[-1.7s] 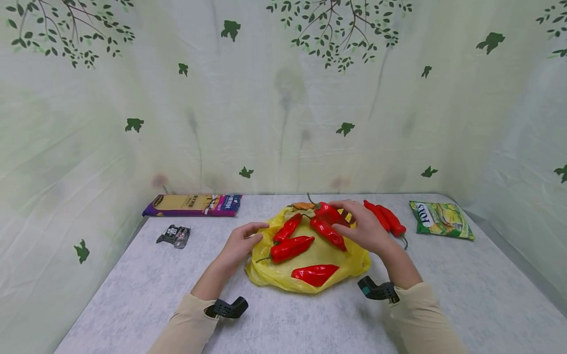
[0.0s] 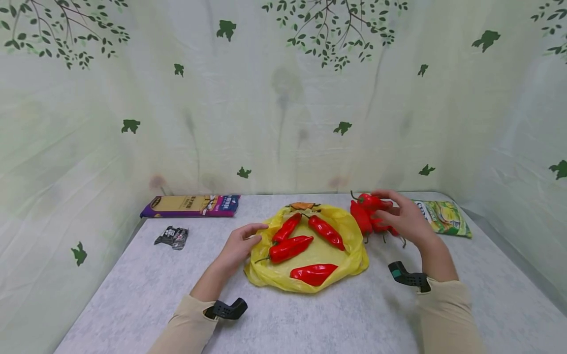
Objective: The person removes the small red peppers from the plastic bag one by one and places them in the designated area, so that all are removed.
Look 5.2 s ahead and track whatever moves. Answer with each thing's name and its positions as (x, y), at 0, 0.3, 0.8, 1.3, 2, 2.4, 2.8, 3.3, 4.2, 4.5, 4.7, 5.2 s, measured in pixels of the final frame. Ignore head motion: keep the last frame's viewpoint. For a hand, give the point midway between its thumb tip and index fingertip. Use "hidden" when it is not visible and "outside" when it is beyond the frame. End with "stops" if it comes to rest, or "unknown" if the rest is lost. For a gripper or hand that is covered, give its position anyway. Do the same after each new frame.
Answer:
red pepper: (374, 204) (379, 207) (387, 219) (400, 234) (403, 242) (402, 244) (400, 249) (416, 247) stops
right hand: (365, 203) (372, 207) (380, 218) (390, 237) (396, 245) (395, 245) (394, 244) (384, 227) (345, 219) (339, 227) (337, 229) (335, 228)

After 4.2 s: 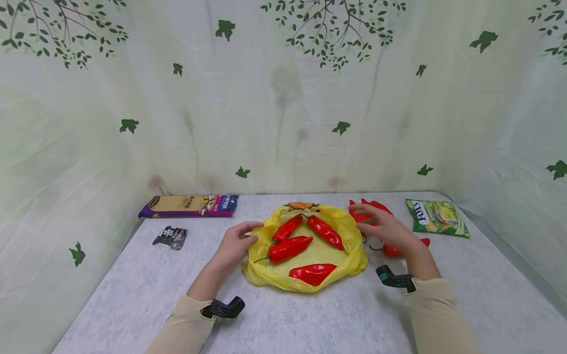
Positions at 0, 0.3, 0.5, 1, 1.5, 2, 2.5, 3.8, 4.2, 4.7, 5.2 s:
left hand: (253, 230) (251, 229) (249, 228) (248, 225) (246, 211) (257, 213) (269, 222) (299, 265) (301, 271) (300, 270) (298, 262)
right hand: (344, 219) (338, 227) (335, 229) stops

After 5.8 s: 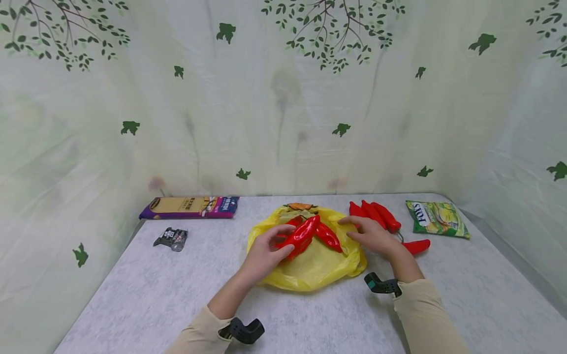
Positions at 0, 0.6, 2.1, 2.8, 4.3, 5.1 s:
red pepper: (299, 239) (280, 214) (234, 221) (222, 231) (207, 238) (207, 238)
left hand: (287, 236) (267, 217) (226, 219) (215, 228) (200, 222) (220, 204)

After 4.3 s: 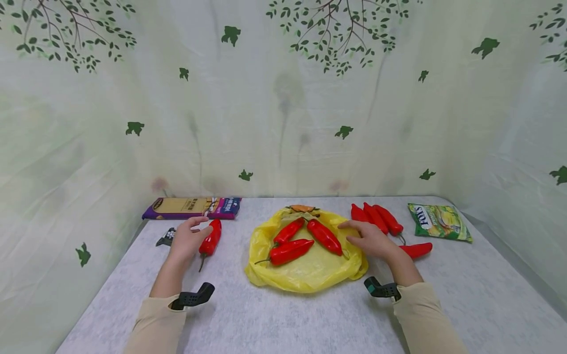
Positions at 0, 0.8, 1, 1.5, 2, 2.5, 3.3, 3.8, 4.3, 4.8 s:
red pepper: (291, 252) (291, 252) (291, 252) (291, 252) (291, 252) (291, 252) (291, 252) (294, 253) (295, 248) (288, 235)
left hand: (202, 223) (223, 205) (232, 207) (256, 222) (271, 238) (278, 248) (277, 257) (278, 256) (276, 246) (267, 233)

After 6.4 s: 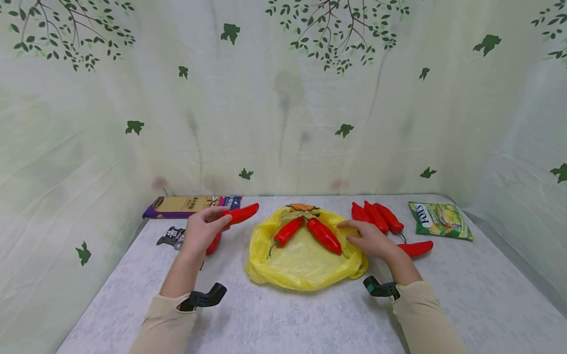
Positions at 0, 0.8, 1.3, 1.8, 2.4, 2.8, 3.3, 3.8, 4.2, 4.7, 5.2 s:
red pepper: (238, 215) (231, 226) (236, 228) (240, 230) (237, 231) stops
left hand: (221, 211) (219, 221) (224, 226) (230, 234) (231, 235) (227, 235) (232, 224) (244, 219) (257, 222) (271, 235) (277, 240)

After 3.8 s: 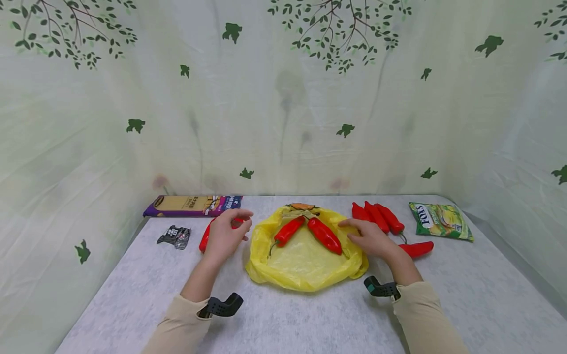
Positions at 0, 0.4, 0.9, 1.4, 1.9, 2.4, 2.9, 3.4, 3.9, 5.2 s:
red pepper: (289, 231) (289, 231) (289, 231) (289, 231) (289, 231) (285, 236) (292, 239) (292, 240) (291, 234) (249, 210)
left hand: (245, 218) (258, 221) (272, 234) (278, 240) (279, 245) (281, 249) (279, 253) (279, 248) (277, 241) (238, 216)

